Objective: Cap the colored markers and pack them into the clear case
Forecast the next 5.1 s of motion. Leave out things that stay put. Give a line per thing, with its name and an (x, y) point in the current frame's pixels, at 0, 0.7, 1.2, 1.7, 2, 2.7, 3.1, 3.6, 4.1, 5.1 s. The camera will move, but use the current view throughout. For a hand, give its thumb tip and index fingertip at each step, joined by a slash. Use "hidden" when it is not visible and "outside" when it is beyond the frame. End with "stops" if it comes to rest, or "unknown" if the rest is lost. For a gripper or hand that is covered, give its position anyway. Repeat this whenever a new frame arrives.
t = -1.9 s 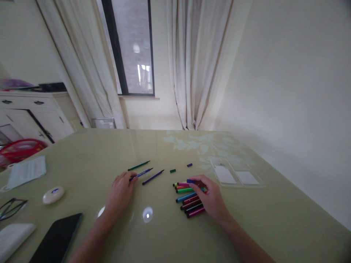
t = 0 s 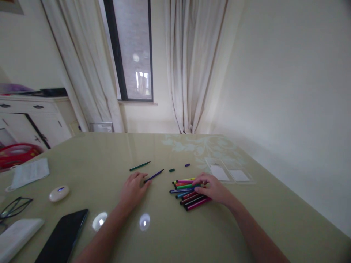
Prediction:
purple marker: (153, 176) (161, 173) (173, 182) (178, 186) (178, 189) (187, 189) (185, 192) stops
purple marker cap: (187, 165) (191, 167) (192, 180) (192, 184) (191, 186) hidden hidden hidden hidden hidden
dark green marker: (140, 166) (140, 166) (140, 166) (140, 166) (140, 166) (141, 166) (142, 173) (170, 180) (179, 184) (182, 186)
dark green marker cap: (172, 170) (172, 170) (172, 170) (172, 170) (172, 170) (172, 170) (172, 170) (197, 181) (197, 180) (195, 185)
left hand: (148, 179)/(147, 177) (155, 177)/(155, 175) (162, 185)/(163, 181) (168, 190)/(167, 187) (169, 192)/(167, 189) (141, 177)/(142, 168) (137, 176)/(138, 176) (162, 180)/(162, 178) (168, 188)/(167, 185) (172, 193)/(171, 189)
right hand: (195, 187)/(193, 184) (191, 169)/(189, 168) (189, 183)/(189, 180) (188, 187)/(186, 183) (189, 188)/(187, 186) (197, 184)/(195, 182) (172, 169)/(171, 169) (195, 181)/(194, 179) (195, 182)/(193, 179) (193, 189)/(190, 184)

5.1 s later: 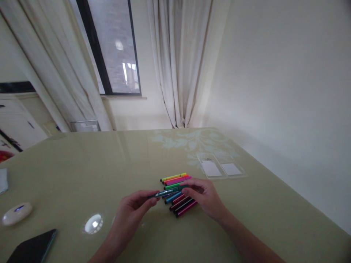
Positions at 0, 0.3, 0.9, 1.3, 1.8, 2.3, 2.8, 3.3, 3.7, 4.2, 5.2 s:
dark green marker: (167, 192) (168, 193) (180, 177) hidden hidden hidden hidden hidden hidden hidden hidden
magenta marker: (188, 209) (188, 209) (188, 209) (188, 209) (196, 193) (156, 180) (154, 186) (157, 183) (166, 189) (175, 177) (174, 184)
bunch of colored markers: (175, 182) (175, 182) (175, 182) (179, 186) (176, 181) (139, 177) (136, 178) (133, 176) stops
clear plastic marker case: (221, 168) (221, 168) (221, 168) (221, 168) (222, 168) (206, 171) (192, 178) (191, 180) (194, 185) stops
left hand: (158, 199)/(158, 192) (157, 200)/(158, 193) (157, 195)/(153, 177) (173, 193)/(168, 174) (198, 197)/(186, 172) (157, 182)/(148, 167) (151, 180)/(150, 176) (156, 186)/(154, 189) (163, 185)/(168, 185) (167, 199)/(172, 189) (172, 204)/(179, 195)
right hand: (182, 191)/(179, 185) (181, 191)/(178, 188) (192, 172)/(189, 171) (188, 176)/(185, 175) (209, 164)/(209, 158) (207, 170)/(207, 169) (192, 177)/(197, 174) (195, 174)/(196, 173) (167, 179)/(165, 174) (171, 157)/(176, 158) (172, 175)/(170, 173)

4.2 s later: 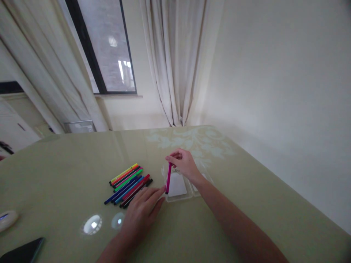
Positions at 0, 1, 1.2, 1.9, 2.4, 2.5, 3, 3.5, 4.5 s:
magenta marker: (169, 178) (166, 185) (165, 185) (159, 194) stops
black marker: (138, 194) (138, 194) (138, 194) (148, 187) (153, 193) (160, 182) (172, 182) (169, 188) (168, 188)
left hand: (162, 200)/(167, 190) (167, 205)/(174, 196) (168, 205)/(175, 195) (147, 191)/(147, 193) (156, 187)/(157, 186) (161, 193)/(162, 189) (166, 206)/(171, 200) (165, 206)/(173, 194) (167, 206)/(177, 200)
right hand: (166, 157)/(171, 158) (168, 175)/(166, 174) (168, 176)/(167, 177) (169, 162)/(167, 162) (157, 176)/(158, 175) (161, 164)/(162, 165) (171, 163)/(170, 164) (167, 169)/(167, 172) (170, 183)/(168, 175)

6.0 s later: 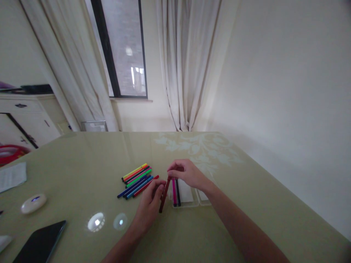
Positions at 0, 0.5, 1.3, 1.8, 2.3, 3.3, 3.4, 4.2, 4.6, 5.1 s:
brown marker: (165, 194) (182, 188) (180, 187) stops
red marker: (146, 186) (146, 186) (146, 186) (153, 180) (157, 181) (182, 183) (181, 184) (185, 188) stops
left hand: (165, 184)/(168, 186) (175, 208)/(185, 197) (171, 211)/(186, 200) (151, 184)/(153, 182) (155, 183)/(156, 184) (176, 204)/(181, 191) (177, 204)/(181, 191) (178, 210)/(185, 201) stops
right hand: (168, 173)/(169, 173) (179, 172)/(178, 174) (179, 185)/(178, 177) (177, 176)/(176, 171) (173, 176)/(171, 170) (183, 166)/(176, 166) (181, 167)/(174, 167) (179, 172)/(178, 172) (178, 176)/(178, 174) (180, 178)/(178, 176)

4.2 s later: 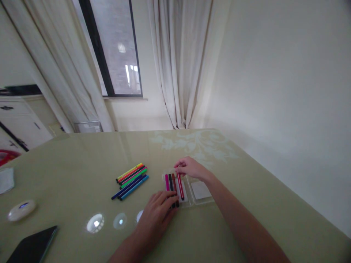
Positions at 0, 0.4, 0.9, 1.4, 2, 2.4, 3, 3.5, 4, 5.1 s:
red marker: (180, 186) (179, 187) (178, 188) (178, 188) (175, 187) (168, 190) stops
light blue marker: (134, 188) (134, 188) (134, 188) (134, 188) (134, 188) (144, 180) (152, 178) (165, 189) (175, 188) (174, 188)
clear plastic marker case: (189, 189) (189, 189) (189, 189) (189, 189) (186, 190) (182, 192) stops
left hand: (174, 208)/(181, 199) (174, 208)/(181, 200) (175, 209)/(183, 198) (177, 211)/(184, 199) (174, 208)/(181, 200) (140, 182)/(140, 184) (151, 181)/(150, 181) (162, 188)/(165, 182) (166, 195)/(170, 192) (176, 208)/(179, 198)
right hand: (175, 170)/(174, 170) (174, 174)/(174, 172) (176, 176)/(174, 174) (177, 178)/(175, 175) (177, 180)/(174, 175) (172, 182)/(169, 177) (163, 172)/(161, 171) (164, 167)/(165, 168) (171, 169)/(171, 173) (172, 177)/(171, 175)

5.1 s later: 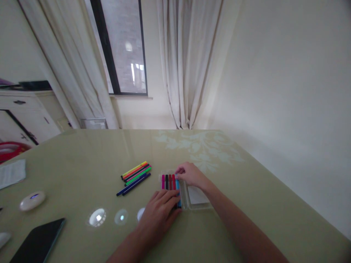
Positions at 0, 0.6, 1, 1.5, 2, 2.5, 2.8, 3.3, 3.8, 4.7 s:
dark blue marker: (130, 186) (130, 186) (130, 186) (130, 186) (130, 186) (130, 186) (130, 186) (130, 186) (130, 186) (144, 183)
purple marker: (137, 184) (137, 184) (137, 184) (137, 184) (146, 178) (160, 179) (176, 181) (181, 191) (180, 189) (181, 195)
left hand: (179, 209)/(183, 199) (179, 209)/(184, 201) (178, 206)/(182, 198) (165, 190)/(169, 186) (143, 181)/(143, 182) (162, 182)/(163, 179) (173, 203)/(178, 191) (177, 211)/(187, 199) (179, 209)/(186, 197) (138, 184)/(143, 184)
right hand: (176, 177)/(174, 175) (177, 181)/(176, 177) (177, 187)/(175, 179) (175, 189)/(174, 178) (174, 170)/(173, 169) (166, 168)/(165, 167) (175, 164)/(174, 165) (178, 175)/(176, 176) (180, 176)/(177, 173) (178, 186)/(174, 182)

